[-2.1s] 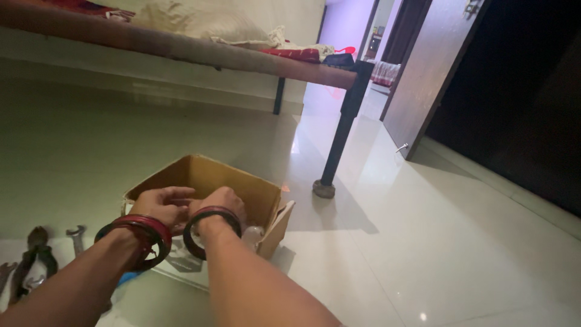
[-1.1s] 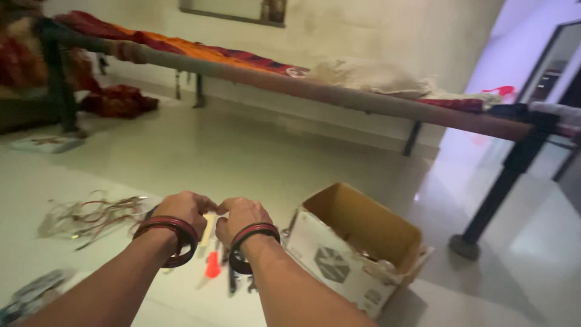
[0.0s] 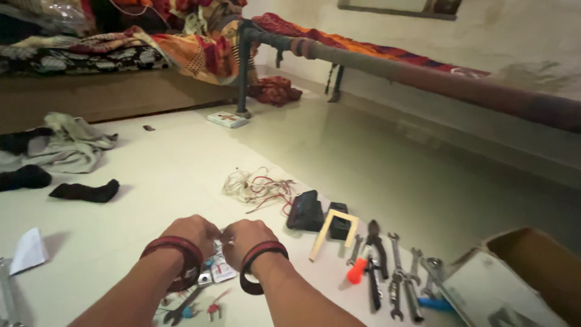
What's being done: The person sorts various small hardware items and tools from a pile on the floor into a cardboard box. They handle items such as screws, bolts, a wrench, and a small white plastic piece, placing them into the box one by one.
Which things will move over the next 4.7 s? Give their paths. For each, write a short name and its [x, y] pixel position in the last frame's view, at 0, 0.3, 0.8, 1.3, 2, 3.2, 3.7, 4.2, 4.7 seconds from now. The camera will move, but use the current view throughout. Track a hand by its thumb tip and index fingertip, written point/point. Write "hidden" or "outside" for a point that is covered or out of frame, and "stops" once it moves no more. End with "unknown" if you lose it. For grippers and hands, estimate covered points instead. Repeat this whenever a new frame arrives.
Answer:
left hand: [204, 245]/[222, 237] [195, 254]/[208, 253] [202, 270]/[193, 266] [198, 268]/[194, 264] [186, 280]/[184, 267] [144, 272]/[151, 262] [110, 266]/[150, 268] [90, 269]/[146, 271] [75, 261]/[143, 255]
right hand: [231, 248]/[224, 239] [220, 258]/[208, 252] [210, 275]/[208, 267] [206, 273]/[208, 268] [193, 274]/[198, 264] [206, 257]/[208, 258] [181, 273]/[176, 268] [175, 272]/[180, 269] [155, 255]/[160, 248]

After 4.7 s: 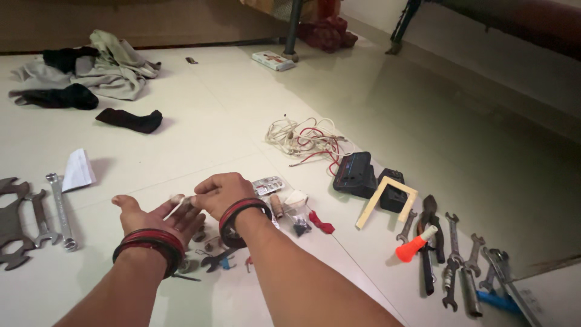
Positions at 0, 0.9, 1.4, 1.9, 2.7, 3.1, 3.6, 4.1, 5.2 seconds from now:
handful of metal bolts and screws: [184, 201] [156, 220] [153, 227] [161, 225] [189, 216] [224, 198] [272, 180] [291, 166] [523, 192]
left hand: [112, 195]/[180, 197] [80, 203]/[155, 204] [87, 204]/[157, 212] [98, 201]/[162, 210] [124, 193]/[187, 198] [174, 168]/[220, 180] [257, 139]/[272, 158] [274, 129]/[289, 153] [508, 202]/[505, 185]
right hand: [194, 201]/[200, 193] [205, 232]/[204, 229] [204, 236]/[201, 231] [191, 209]/[198, 202] [210, 195]/[209, 198] [251, 201]/[251, 195] [270, 181]/[271, 190] [291, 167]/[286, 148] [523, 197]/[518, 176]

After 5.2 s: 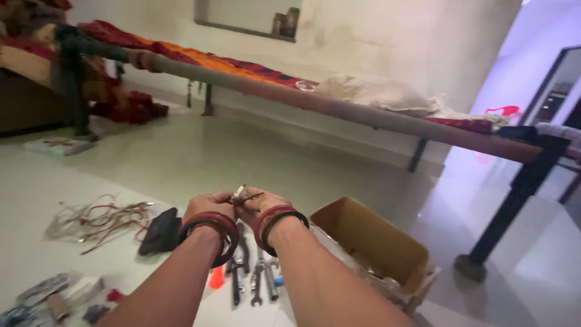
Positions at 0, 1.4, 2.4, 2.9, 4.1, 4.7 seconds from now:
left hand: [231, 207]/[230, 196] [363, 218]/[361, 240] [316, 204]/[315, 215] [209, 205]/[212, 212] outside outside
right hand: [242, 199]/[236, 187] [356, 236]/[348, 240] [318, 207]/[312, 210] [215, 210]/[215, 215] outside outside

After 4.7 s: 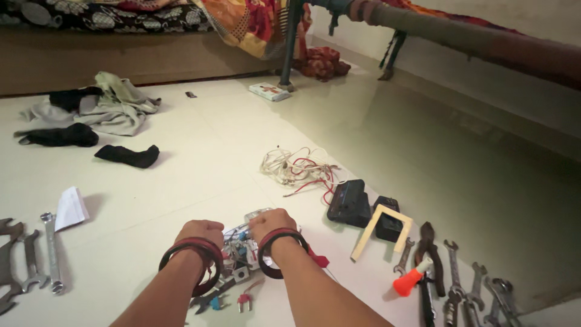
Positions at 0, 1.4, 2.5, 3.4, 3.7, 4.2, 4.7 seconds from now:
left hand: [213, 234]/[225, 228] [224, 246]/[220, 250] [221, 256]/[218, 246] [243, 231]/[240, 231] [212, 227]/[221, 224] [184, 234]/[190, 235] [193, 264]/[179, 279]
right hand: [252, 229]/[250, 227] [242, 254]/[250, 246] [273, 222]/[273, 232] [271, 232]/[265, 245] [261, 235]/[258, 243] [233, 249]/[236, 254] [224, 279]/[226, 287]

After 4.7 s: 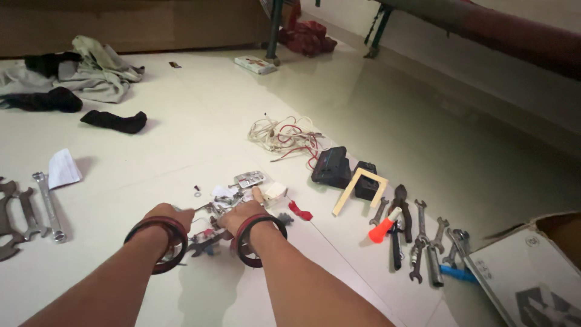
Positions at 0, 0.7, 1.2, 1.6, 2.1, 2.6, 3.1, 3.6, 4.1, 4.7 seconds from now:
handful of small mixed hardware parts: hidden hidden hidden hidden [208, 223] [205, 217] [203, 220] [201, 223] [236, 197] [277, 168]
small dark flat wrench: [205, 243] [205, 243] [205, 243] [205, 243] [205, 243] [205, 243] [221, 244] [216, 248] hidden hidden
left hand: [191, 213]/[179, 227] [218, 228]/[199, 225] [220, 229]/[215, 220] [221, 237]/[213, 227] [213, 209]/[216, 214] [212, 202]/[214, 209] [210, 206]/[212, 213] [208, 207]/[209, 214] [227, 182]/[232, 191] [262, 136]/[283, 155]
right hand: [222, 222]/[223, 230] [249, 238]/[248, 232] [244, 244]/[246, 234] [240, 250]/[247, 232] [248, 201]/[252, 211] [241, 200]/[251, 212] [221, 252]/[235, 243] [219, 246]/[230, 241] [228, 198]/[237, 210] [289, 154]/[286, 160]

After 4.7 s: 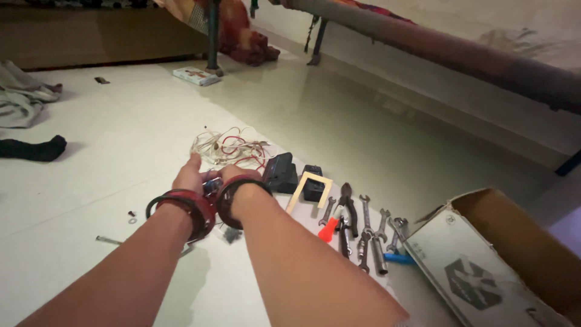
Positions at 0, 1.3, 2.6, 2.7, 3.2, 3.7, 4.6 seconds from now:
left hand: [193, 155]/[219, 172] [341, 156]/[335, 151] [488, 154]/[471, 170] [488, 160]/[474, 176] [496, 149]/[486, 156] [484, 136]/[468, 154] [317, 133]/[297, 150]
right hand: [222, 171]/[221, 177] [327, 151]/[318, 157] [479, 183]/[460, 184] [491, 195]/[469, 196] [527, 189]/[490, 189] [483, 166]/[465, 163] [337, 170]/[336, 174]

